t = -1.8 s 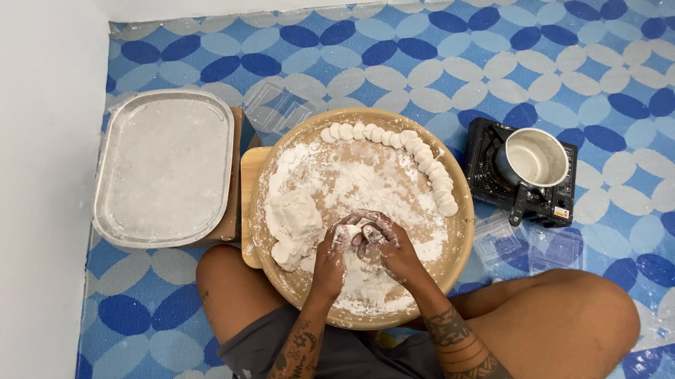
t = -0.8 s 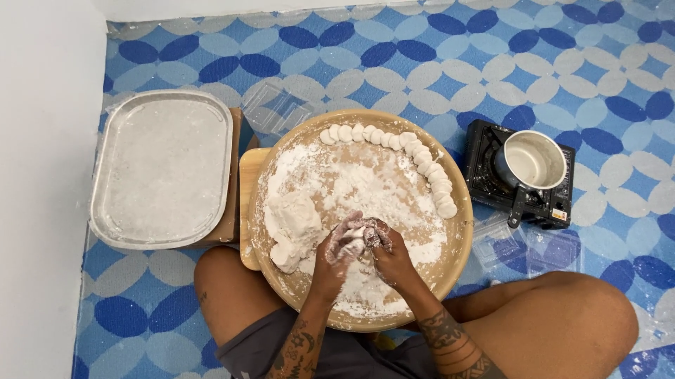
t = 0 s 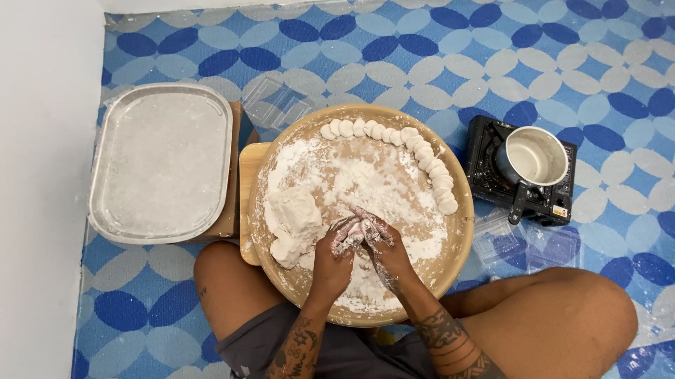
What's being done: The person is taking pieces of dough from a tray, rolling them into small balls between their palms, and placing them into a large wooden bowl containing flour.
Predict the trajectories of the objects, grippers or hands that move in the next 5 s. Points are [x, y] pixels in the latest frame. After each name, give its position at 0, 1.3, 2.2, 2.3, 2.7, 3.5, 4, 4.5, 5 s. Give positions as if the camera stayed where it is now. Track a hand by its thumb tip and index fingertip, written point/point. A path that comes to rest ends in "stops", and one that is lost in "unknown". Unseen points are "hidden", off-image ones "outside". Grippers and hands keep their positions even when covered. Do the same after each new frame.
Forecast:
left hand: [355, 244]/[354, 219] [345, 245]/[347, 234] [356, 245]/[352, 238] [353, 247]/[349, 229] [358, 230]/[365, 261] [349, 237]/[358, 240] [341, 242]/[342, 236] [347, 241]/[353, 240] [352, 232]/[359, 248]
right hand: [371, 230]/[362, 218] [364, 244]/[357, 237] [366, 235]/[364, 229] [366, 231]/[361, 228] [363, 232]/[348, 226] [366, 231]/[352, 216] [363, 235]/[352, 219] [361, 233]/[353, 226] [360, 236]/[350, 221]

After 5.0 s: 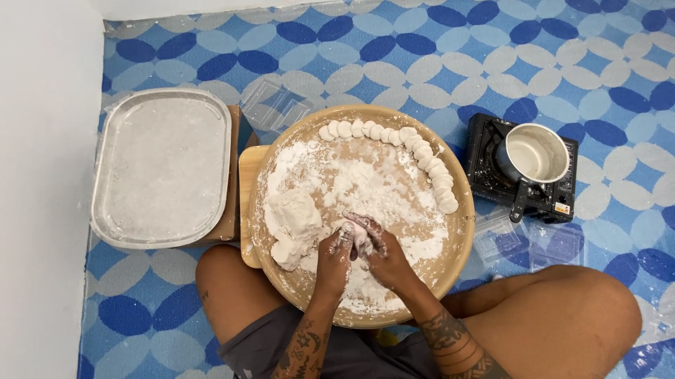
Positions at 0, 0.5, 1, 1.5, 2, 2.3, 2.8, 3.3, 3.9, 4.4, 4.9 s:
left hand: [351, 234]/[358, 250] [347, 246]/[348, 234] [351, 239]/[359, 228] [346, 248]/[347, 241] [351, 232]/[360, 253] [345, 247]/[340, 232] [344, 245]/[345, 235] [344, 240]/[350, 243] [346, 245]/[353, 240] [356, 228]/[365, 250] [340, 242]/[346, 239]
right hand: [359, 237]/[349, 222] [362, 229]/[356, 218] [360, 235]/[350, 216] [366, 235]/[357, 229] [357, 238]/[350, 220] [361, 237]/[353, 241] [367, 235]/[357, 235] [360, 235]/[352, 227] [366, 229]/[356, 223] [362, 237]/[351, 230] [370, 229]/[362, 202]

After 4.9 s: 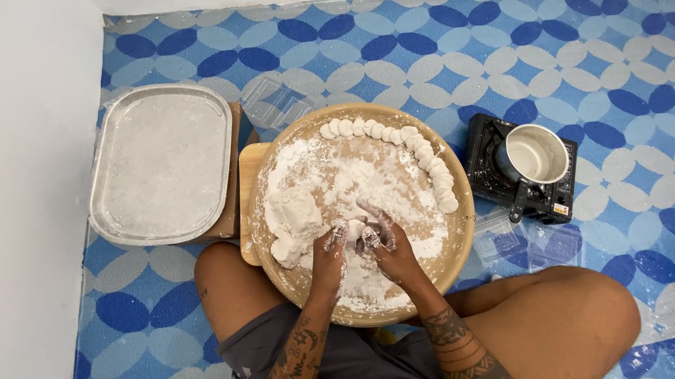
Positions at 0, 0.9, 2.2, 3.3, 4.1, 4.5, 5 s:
left hand: [338, 239]/[345, 236] [343, 245]/[332, 239] [352, 251]/[351, 236] [342, 256]/[334, 231] [344, 255]/[335, 232] [341, 256]/[334, 234] [350, 252]/[342, 232]
right hand: [369, 226]/[362, 200] [363, 229]/[363, 224] [374, 238]/[371, 214] [360, 243]/[355, 223] [354, 245]/[353, 220] [364, 243]/[354, 225] [366, 226]/[362, 221]

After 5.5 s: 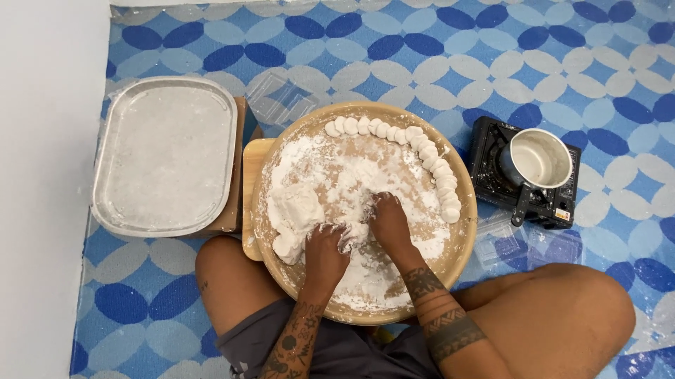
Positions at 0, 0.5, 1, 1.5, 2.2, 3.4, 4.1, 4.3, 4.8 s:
small white dough piece: [348, 232] [351, 228] [360, 225] [361, 227] [363, 233] [350, 227] [361, 228] [361, 224] [362, 221]
left hand: [350, 248]/[345, 233] [357, 240]/[347, 220] [361, 239]/[353, 230] [367, 243]/[358, 231] [362, 248]/[355, 227] [343, 240]/[342, 228] [366, 245]/[359, 225] [357, 237]/[355, 227] [361, 241]/[353, 223]
right hand: [373, 218]/[373, 204] [357, 218]/[358, 210] [367, 233]/[365, 223] [370, 231]/[373, 222] [382, 238]/[385, 223] [362, 239]/[359, 227] [373, 221]/[361, 209] [373, 225]/[368, 210] [368, 221]/[370, 202]

